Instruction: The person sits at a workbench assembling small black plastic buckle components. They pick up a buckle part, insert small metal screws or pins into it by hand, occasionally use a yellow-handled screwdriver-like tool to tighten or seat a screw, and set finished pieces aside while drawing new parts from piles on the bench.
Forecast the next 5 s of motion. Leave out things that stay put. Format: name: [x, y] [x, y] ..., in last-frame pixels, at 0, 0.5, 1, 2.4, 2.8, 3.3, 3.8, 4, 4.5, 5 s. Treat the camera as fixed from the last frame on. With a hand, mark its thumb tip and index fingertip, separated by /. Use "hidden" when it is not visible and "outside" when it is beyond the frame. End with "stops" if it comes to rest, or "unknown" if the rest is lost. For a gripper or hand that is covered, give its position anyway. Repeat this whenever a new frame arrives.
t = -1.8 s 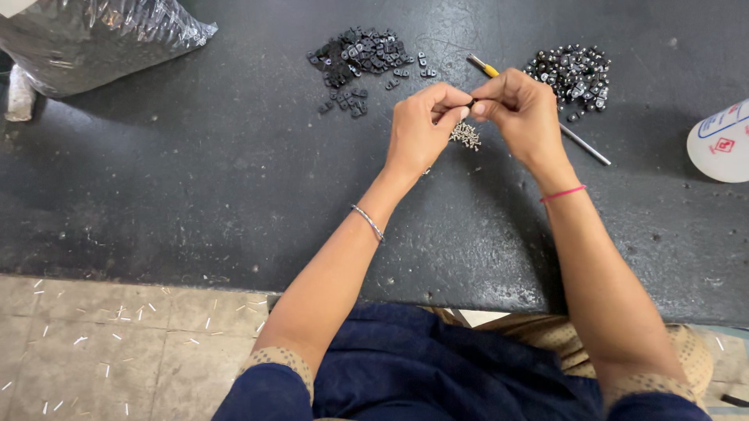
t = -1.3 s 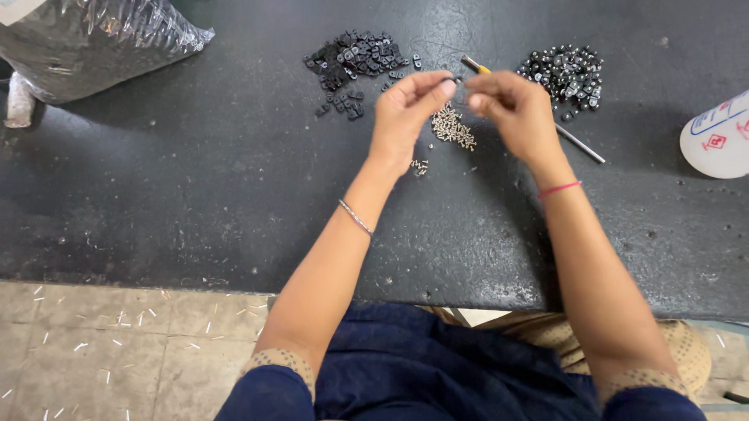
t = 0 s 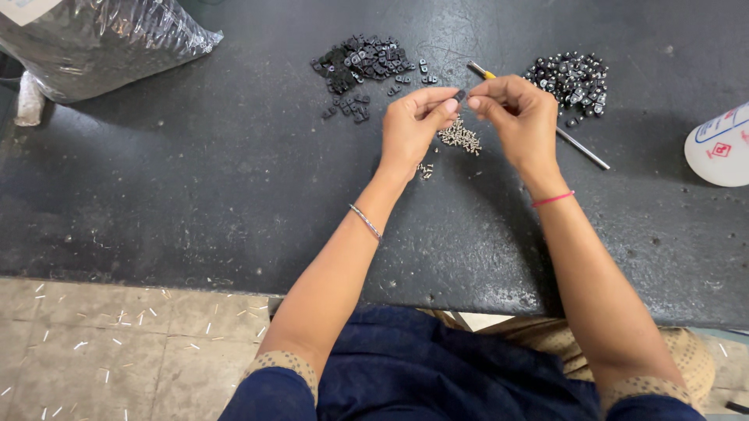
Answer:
small black plastic buckle part: [459, 95] [465, 100] [468, 112] hidden hidden hidden hidden hidden hidden hidden
small black plastic buckle part: hidden hidden hidden [421, 89] [438, 93] [457, 102] [458, 105] [463, 108] [467, 106] [422, 69]
left hand: [452, 103]/[454, 90] [461, 107]/[459, 101] [462, 116]/[461, 112] [420, 93]/[416, 86] [433, 100]/[434, 92] [451, 108]/[449, 101] [455, 113]/[453, 106] [457, 116]/[456, 107] [464, 111]/[461, 102] [424, 75]/[419, 71]
right hand: [474, 98]/[477, 93] [471, 103]/[477, 97] [474, 110]/[476, 106] [462, 112]/[456, 103] [461, 112]/[462, 109] [465, 108]/[472, 101] [465, 107]/[474, 102] [469, 110]/[476, 98] [468, 104]/[477, 101] [456, 115]/[450, 101]

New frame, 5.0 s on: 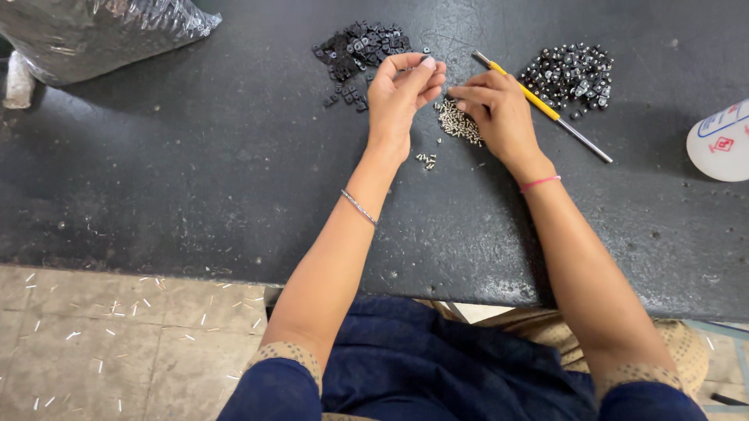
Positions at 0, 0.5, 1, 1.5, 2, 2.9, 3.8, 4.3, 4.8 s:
small black plastic buckle part: [426, 57] [439, 67] [454, 83] [462, 90] [468, 99] [545, 54] hidden hidden hidden
left hand: [428, 64]/[423, 60] [439, 74]/[438, 66] [451, 92]/[449, 79] [458, 98]/[454, 91] [463, 104]/[459, 102] [394, 63]/[396, 51] [404, 63]/[405, 64] [449, 98]/[449, 85] [460, 100]/[457, 92]
right hand: [459, 105]/[453, 91] [466, 112]/[465, 102] [477, 94]/[480, 88] [469, 92]/[478, 87] [472, 99]/[473, 93] [555, 59]/[556, 53] [483, 129]/[479, 112] [478, 102]/[482, 94] [471, 98]/[481, 90]

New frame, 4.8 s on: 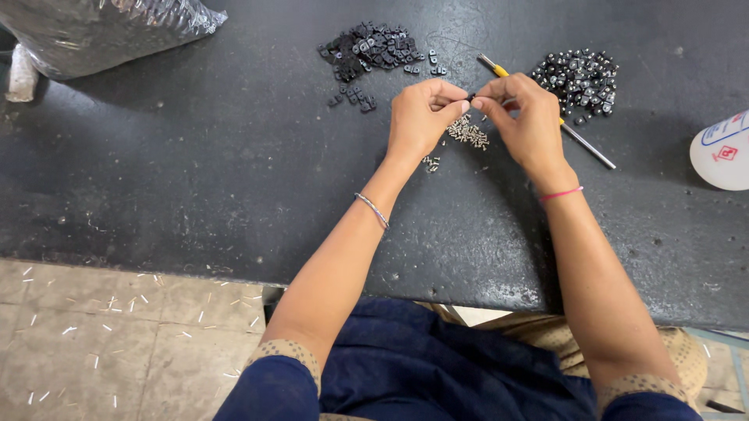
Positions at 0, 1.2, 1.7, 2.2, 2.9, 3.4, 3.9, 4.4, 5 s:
small black plastic buckle part: [470, 97] [446, 73] [447, 72] [471, 93] [478, 102] [479, 110] [568, 59] hidden hidden
left hand: [464, 103]/[462, 95] [443, 77]/[441, 74] [449, 82]/[451, 64] [467, 102]/[462, 95] [474, 108]/[470, 103] [477, 114]/[470, 112] [367, 79]/[361, 61] [408, 93]/[399, 70] [432, 105]/[427, 98]
right hand: [475, 102]/[486, 93] [492, 131]/[488, 113] [489, 129]/[486, 120] [481, 99]/[489, 90] [483, 101]/[480, 92] [490, 105]/[488, 103] [580, 67]/[578, 60] [542, 82]/[542, 72] [504, 121]/[501, 107]

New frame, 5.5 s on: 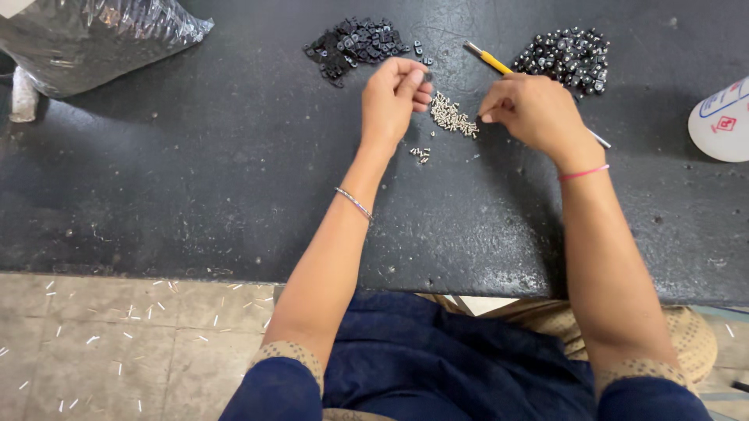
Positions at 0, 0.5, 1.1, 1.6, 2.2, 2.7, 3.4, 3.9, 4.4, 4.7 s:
small black plastic buckle part: [426, 77] [455, 82] [456, 80] [458, 78] [461, 80] [466, 86] [468, 83] [470, 90] [438, 55] [424, 48]
left hand: [418, 73]/[425, 71] [446, 89]/[448, 78] [450, 84]/[449, 79] [451, 84]/[450, 78] [457, 87]/[454, 83] [461, 92]/[460, 87] [463, 90]/[462, 85] [465, 94]/[464, 90] [423, 58]/[427, 52] [419, 55]/[423, 41]
right hand: [491, 116]/[487, 112] [481, 84]/[479, 75] [480, 78]/[482, 67] [478, 79]/[477, 71] [468, 85]/[472, 76] [471, 88]/[470, 78] [477, 87]/[475, 78] [473, 84]/[483, 83] [484, 69]/[483, 63] [462, 110]/[462, 96]

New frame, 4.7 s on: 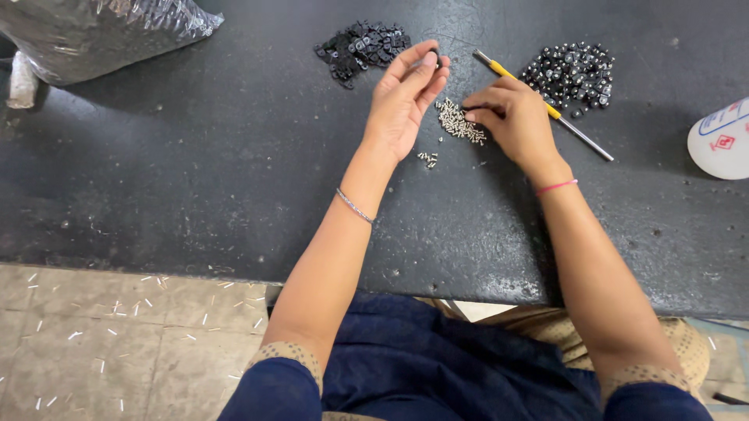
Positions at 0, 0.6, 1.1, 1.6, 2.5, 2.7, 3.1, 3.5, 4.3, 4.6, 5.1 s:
small black plastic buckle part: [434, 54] [440, 64] [439, 70] [464, 78] [469, 88] [470, 93] [459, 74] [467, 75] [476, 81] [478, 85] [481, 92]
left hand: [429, 60]/[433, 47] [439, 72]/[443, 64] [443, 73]/[443, 71] [458, 86]/[460, 77] [464, 97]/[458, 95] [468, 99]/[462, 97] [453, 81]/[453, 78] [453, 83]/[456, 77] [465, 90]/[469, 81] [469, 93]/[471, 86] [472, 101]/[473, 93]
right hand: [468, 117]/[469, 103] [477, 99]/[483, 92] [469, 93]/[475, 88] [473, 85]/[481, 80] [475, 93]/[473, 81] [475, 92]/[476, 86] [481, 84]/[484, 77] [484, 82]/[486, 75] [483, 81]/[491, 75] [484, 87]/[482, 73] [485, 90]/[486, 84]

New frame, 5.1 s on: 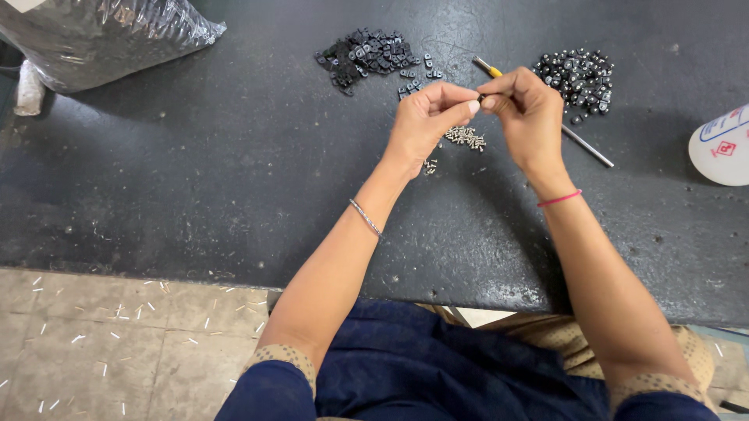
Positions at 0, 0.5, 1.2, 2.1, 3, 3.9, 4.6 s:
yellow-handled screwdriver: [543, 111] [543, 111] [543, 111] [544, 112] [511, 121] [515, 123] [519, 122]
small black plastic buckle part: [481, 98] [474, 90] [474, 99] [433, 69] [417, 82] [421, 89] [428, 91]
left hand: [472, 107]/[473, 100] [467, 100]/[476, 80] [471, 102]/[476, 88] [429, 76]/[434, 64] [411, 79]/[418, 73] [420, 89]/[424, 81] [427, 95]/[429, 85]
right hand: [485, 97]/[486, 91] [482, 93]/[479, 86] [481, 97]/[474, 94] [516, 95]/[519, 84] [467, 107]/[470, 93] [471, 110]/[472, 101] [482, 102]/[478, 98]

